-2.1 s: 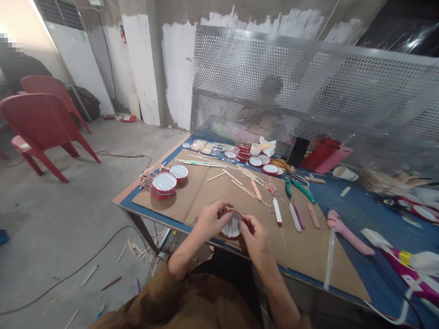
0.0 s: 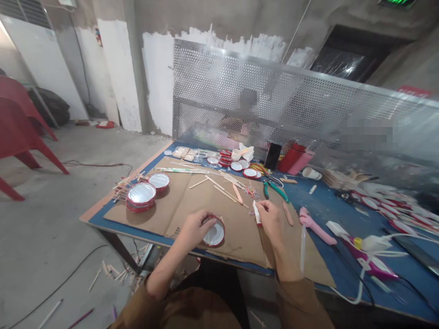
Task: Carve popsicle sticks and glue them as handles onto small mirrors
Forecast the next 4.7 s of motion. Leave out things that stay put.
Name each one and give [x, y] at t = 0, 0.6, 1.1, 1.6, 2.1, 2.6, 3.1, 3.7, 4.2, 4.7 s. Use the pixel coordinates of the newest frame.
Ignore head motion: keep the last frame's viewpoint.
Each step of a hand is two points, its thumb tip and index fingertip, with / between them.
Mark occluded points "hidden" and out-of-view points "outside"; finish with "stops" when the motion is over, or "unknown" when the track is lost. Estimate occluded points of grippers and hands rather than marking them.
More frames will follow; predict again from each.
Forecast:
left hand: [215, 220]/[217, 220] [211, 213]/[211, 216] [212, 217]/[213, 219] [210, 217]/[213, 219] [213, 221]/[216, 219] [213, 222]/[216, 221] [211, 220]/[213, 221] [210, 217]/[213, 219] [208, 217]/[212, 217] [206, 216]/[210, 217]
right hand: [259, 203]/[256, 206] [240, 212]/[238, 214] [228, 181]/[225, 183] [219, 194]/[218, 196] [214, 220]/[215, 224] [213, 222]/[213, 224] [221, 217]/[220, 220] [221, 239]/[217, 238] [218, 243]/[216, 246] [216, 241]/[215, 247]

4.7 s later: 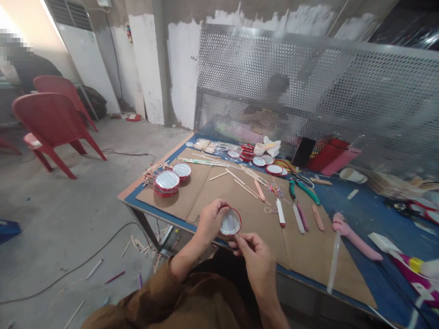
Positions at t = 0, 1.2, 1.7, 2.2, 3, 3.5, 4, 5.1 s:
small round red-rimmed mirror: [230, 222] [238, 216] [232, 222] stops
right hand: [236, 233]/[234, 238] [244, 217]/[246, 222] [241, 217]/[241, 211] [231, 226]/[239, 216] [232, 227]/[242, 217] stops

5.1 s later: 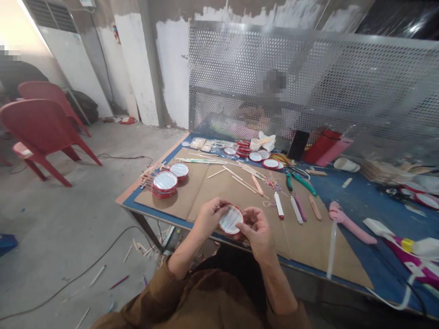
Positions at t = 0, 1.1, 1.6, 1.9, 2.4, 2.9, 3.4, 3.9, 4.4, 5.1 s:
small round red-rimmed mirror: [231, 220] [228, 216] [233, 217] [236, 221] [236, 223] [241, 217] [240, 217] stops
left hand: [227, 208]/[231, 207] [223, 206]/[227, 204] [225, 208]/[226, 202] [230, 215]/[230, 207] [230, 217]/[230, 209] [237, 230]/[234, 204] [230, 227]/[235, 204] [228, 226]/[234, 206] [228, 224]/[235, 204] [226, 220]/[232, 208]
right hand: [236, 223]/[245, 213] [237, 209]/[234, 210] [241, 211]/[238, 206] [244, 210]/[239, 207] [244, 210]/[239, 209] [251, 208]/[248, 207] stops

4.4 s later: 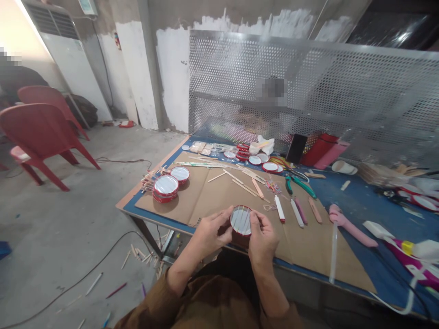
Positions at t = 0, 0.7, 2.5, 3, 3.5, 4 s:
small round red-rimmed mirror: [241, 221] [239, 223] [233, 188] [233, 187] [236, 196] [235, 197]
left hand: [230, 229]/[237, 208] [227, 224]/[234, 212] [222, 195]/[225, 197] [221, 195]/[225, 193] [230, 203]/[231, 204] [230, 201]/[231, 205]
right hand: [253, 213]/[249, 211] [250, 214]/[246, 212] [267, 271]/[254, 261] [237, 193]/[237, 193] [239, 205]/[240, 207] [242, 208]/[241, 207]

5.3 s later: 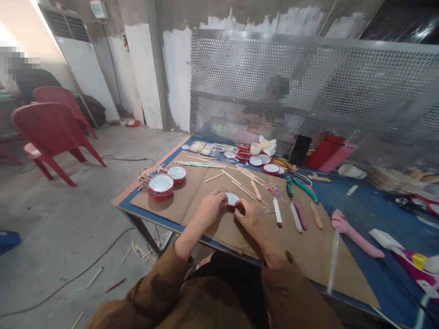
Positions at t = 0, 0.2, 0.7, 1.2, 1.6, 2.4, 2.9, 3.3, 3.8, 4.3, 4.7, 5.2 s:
small round red-rimmed mirror: [231, 199] [231, 199] [231, 200] [235, 199] [233, 197] [213, 188] stops
wooden popsicle stick: [239, 186] [239, 186] [239, 186] [239, 186] [239, 186] [239, 186] [239, 187] [237, 190] [230, 197] stops
wooden popsicle stick: [249, 194] [249, 194] [249, 194] [249, 194] [249, 194] [249, 194] [249, 195] [249, 196] [249, 198] [238, 197] [227, 196] [224, 199]
left hand: [224, 200]/[227, 204] [224, 201]/[226, 204] [225, 202]/[227, 206] [225, 202]/[228, 205] [217, 193]/[220, 196] [231, 207]/[232, 209] [229, 210]/[230, 212] [229, 210]/[230, 212] [223, 198]/[228, 199] [225, 200]/[228, 201] [226, 202]/[227, 206] [227, 208]/[226, 204]
right hand: [237, 209]/[235, 208] [238, 210]/[235, 207] [238, 208]/[236, 211] [244, 197]/[241, 195] [238, 196]/[237, 191] [237, 198]/[235, 202] [248, 194]/[250, 195] [247, 198]/[247, 201] [249, 199]/[250, 204] unknown

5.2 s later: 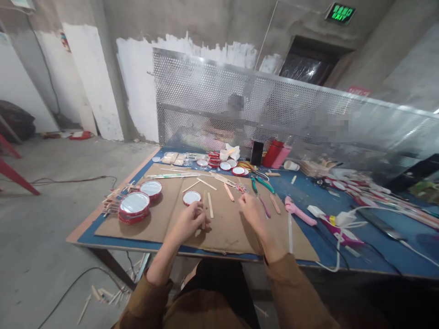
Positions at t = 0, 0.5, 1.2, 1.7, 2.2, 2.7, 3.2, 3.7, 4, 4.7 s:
purple craft knife: [265, 208] [265, 208] [251, 205] [240, 203] [227, 220] [227, 222] [226, 222] [229, 222] stops
wooden popsicle stick: [204, 206] [207, 209] [207, 212] [209, 216] stops
left hand: [208, 214]/[206, 211] [210, 213]/[207, 221] [208, 214]/[203, 222] [209, 215]/[207, 220] [209, 216]/[208, 221] [209, 216]/[208, 223] [209, 216]/[211, 219] [209, 216]/[208, 221] stops
right hand: [242, 198]/[241, 202] [274, 194]/[273, 197] [262, 198]/[266, 200] [241, 199]/[238, 193] [219, 207]/[219, 204] [217, 210]/[216, 207] [215, 210]/[215, 206] [219, 208]/[218, 207] stops

